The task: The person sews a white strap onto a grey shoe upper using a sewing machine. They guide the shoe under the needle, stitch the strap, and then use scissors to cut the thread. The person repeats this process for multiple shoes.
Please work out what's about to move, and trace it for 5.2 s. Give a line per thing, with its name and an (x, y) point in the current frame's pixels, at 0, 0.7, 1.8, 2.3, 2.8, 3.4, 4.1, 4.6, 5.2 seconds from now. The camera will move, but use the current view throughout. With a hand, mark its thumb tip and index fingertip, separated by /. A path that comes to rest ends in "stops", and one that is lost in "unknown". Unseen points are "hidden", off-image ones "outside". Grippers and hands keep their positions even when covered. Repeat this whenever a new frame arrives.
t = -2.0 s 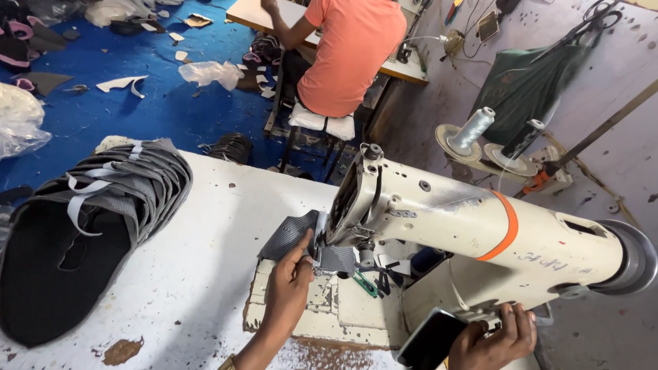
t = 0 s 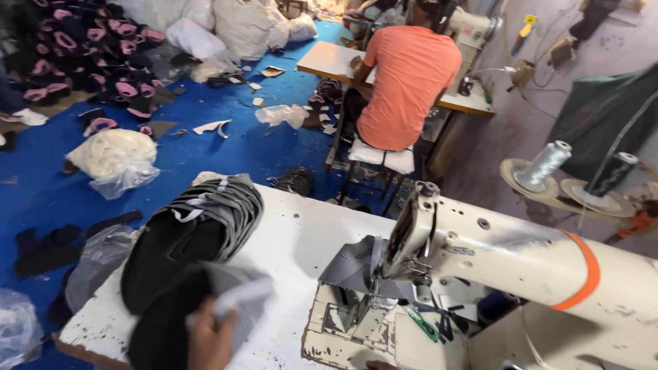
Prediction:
grey mesh shoe upper with white strap: (355, 267) (355, 267) (355, 267) (355, 267) (355, 267) (364, 226) (383, 235) stops
grey mesh shoe upper with white strap: (200, 313) outside (386, 366) (374, 351) (369, 341) (371, 323) (356, 330) stops
left hand: (231, 314)/(223, 303) outside outside/(365, 336) (379, 351)/(362, 318) (381, 330)/(367, 290) (384, 317)/(366, 277) (363, 335)/(356, 300) (365, 351)/(364, 318) (359, 341)/(366, 313)

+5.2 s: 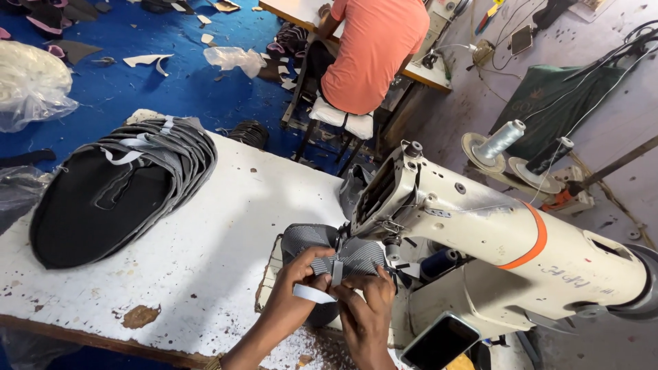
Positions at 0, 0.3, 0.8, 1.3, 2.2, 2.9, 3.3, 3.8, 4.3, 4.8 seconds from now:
grey mesh shoe upper with white strap: (331, 262) (329, 260) (329, 251) (331, 248) (317, 270) (309, 284) (309, 277) (328, 274) stops
sewing machine handwheel: (643, 283) (643, 283) (643, 283) (643, 283) (643, 283) (643, 283) (643, 283) (643, 283) (654, 275) (648, 282)
left hand: (327, 277)/(334, 252) (335, 275)/(334, 254) (329, 279)/(328, 255) (326, 282)/(327, 253) (331, 267)/(328, 235) (328, 234)/(337, 227) (330, 228)/(336, 209) (326, 250)/(303, 241) stops
right hand: (338, 302)/(335, 286) (338, 303)/(335, 286) (341, 304)/(335, 262) (341, 312)/(335, 263) (348, 300)/(334, 251) (349, 296)/(335, 252) (348, 292)/(336, 249) (452, 304)/(456, 273) outside outside/(644, 239)

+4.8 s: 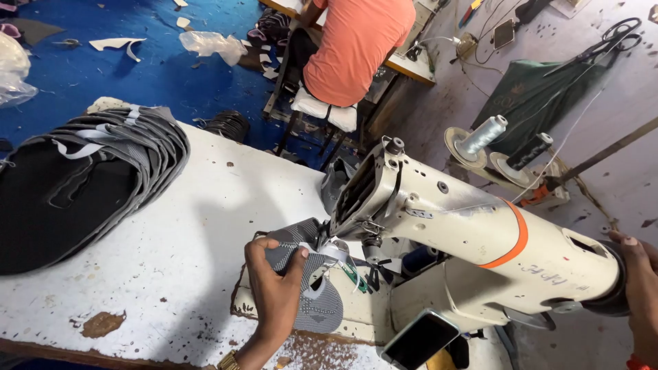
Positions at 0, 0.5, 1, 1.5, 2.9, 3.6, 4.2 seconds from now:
sewing machine handwheel: (619, 277) (620, 278) (636, 278) stops
left hand: (304, 252)/(277, 245) (305, 249)/(277, 242) (278, 217)/(270, 209) (289, 273)/(292, 252) (293, 275)/(290, 246) (297, 287)/(295, 257) (301, 283)/(300, 289)
right hand: (629, 239)/(616, 234) (623, 248)/(611, 251) (598, 322)/(587, 316) (305, 326)/(325, 283) (323, 309)/(324, 276) (333, 312)/(332, 283) (336, 310)/(336, 292)

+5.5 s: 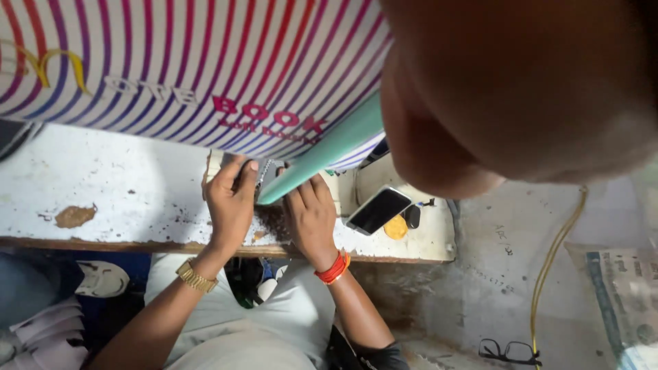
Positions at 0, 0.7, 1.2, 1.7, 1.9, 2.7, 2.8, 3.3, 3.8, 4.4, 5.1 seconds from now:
grey mesh shoe upper with white strap: (265, 175) (260, 155) (270, 161) (269, 162) (270, 161) (269, 154) (267, 156) (266, 151) (268, 147) (269, 145) (263, 146)
left hand: (254, 167)/(249, 151) (246, 166)/(241, 142) (257, 169)/(251, 145) (257, 172)/(249, 148) (258, 176)/(253, 153) (258, 171)/(251, 144) (259, 171)/(252, 144) (254, 166)/(249, 139) (256, 163)/(251, 136) (257, 162)/(254, 136) (254, 161)/(247, 132)
right hand: (286, 200)/(285, 174) (280, 192)/(275, 168) (287, 200)/(282, 175) (286, 196)/(281, 175) (287, 198)/(282, 174) (290, 186)/(283, 164) (290, 184)/(283, 162) (288, 182)/(280, 157) stops

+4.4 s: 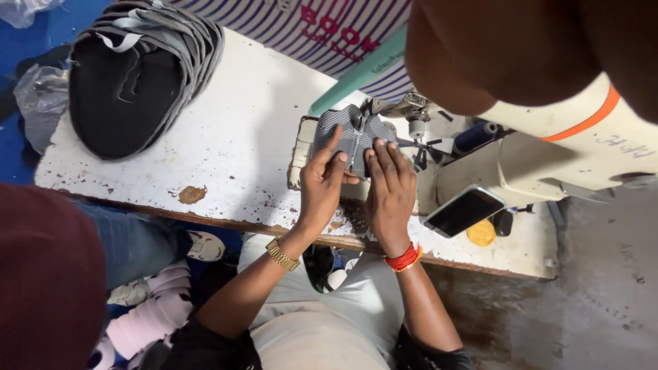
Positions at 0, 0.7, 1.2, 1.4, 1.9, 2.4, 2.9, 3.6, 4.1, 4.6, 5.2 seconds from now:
grey mesh shoe upper with white strap: (355, 139) (348, 140) (351, 144) (351, 144) (349, 144) (351, 145) (351, 140) (352, 140) (347, 128) (338, 119) (349, 129)
left hand: (342, 156)/(339, 129) (339, 155)/(333, 126) (342, 162)/(336, 135) (341, 163)/(336, 136) (340, 162)/(336, 136) (336, 160)/(337, 138) (340, 158)/(341, 136) (345, 153)/(345, 136) (349, 146)/(343, 118) (350, 142)/(341, 111) (349, 138)/(346, 110)

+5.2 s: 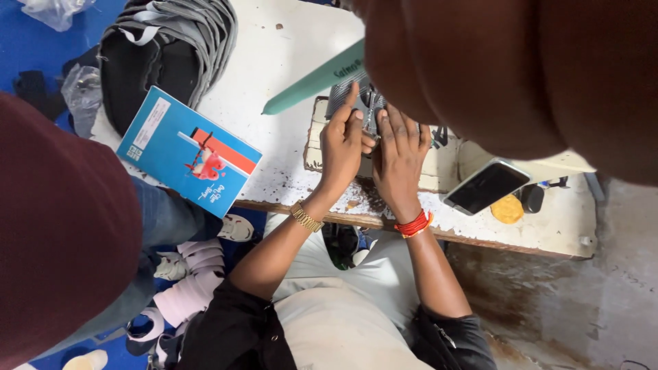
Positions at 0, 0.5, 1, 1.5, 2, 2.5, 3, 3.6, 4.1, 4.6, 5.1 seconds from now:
grey mesh shoe upper with white strap: (362, 105) (366, 102) (368, 99) (364, 100) (363, 101) (368, 101) (369, 100) (364, 101) (372, 93) (375, 88) (348, 99)
left hand: (359, 113)/(356, 84) (359, 113)/(355, 82) (357, 111)/(354, 81) (355, 111)/(352, 82) (345, 136)/(339, 104) (298, 180)/(302, 162) (350, 80)/(337, 49) (358, 79)/(348, 75) (352, 65)/(353, 56) (364, 65)/(357, 53) (342, 95)/(335, 102)
right hand: (380, 146)/(384, 110) (378, 145)/(382, 108) (378, 148)/(382, 108) (374, 143)/(378, 106) (377, 166)/(385, 126) (398, 220)/(408, 191) (377, 161)/(379, 122) (380, 163)/(377, 112) (379, 151)/(375, 101) (379, 152)/(378, 104) (380, 153)/(397, 112)

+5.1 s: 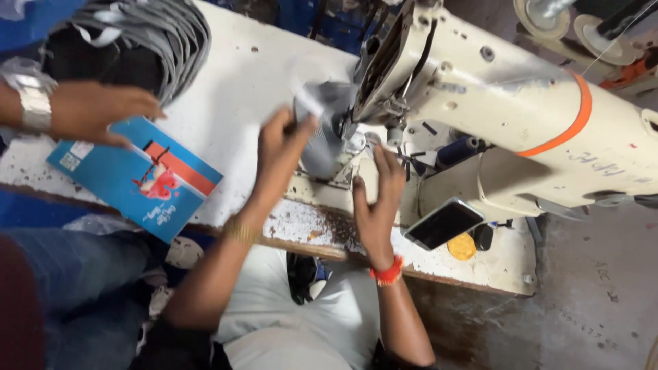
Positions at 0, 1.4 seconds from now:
grey mesh shoe upper with white strap: (325, 125) (325, 186)
left hand: (321, 122)/(313, 128) (346, 165)/(331, 137)

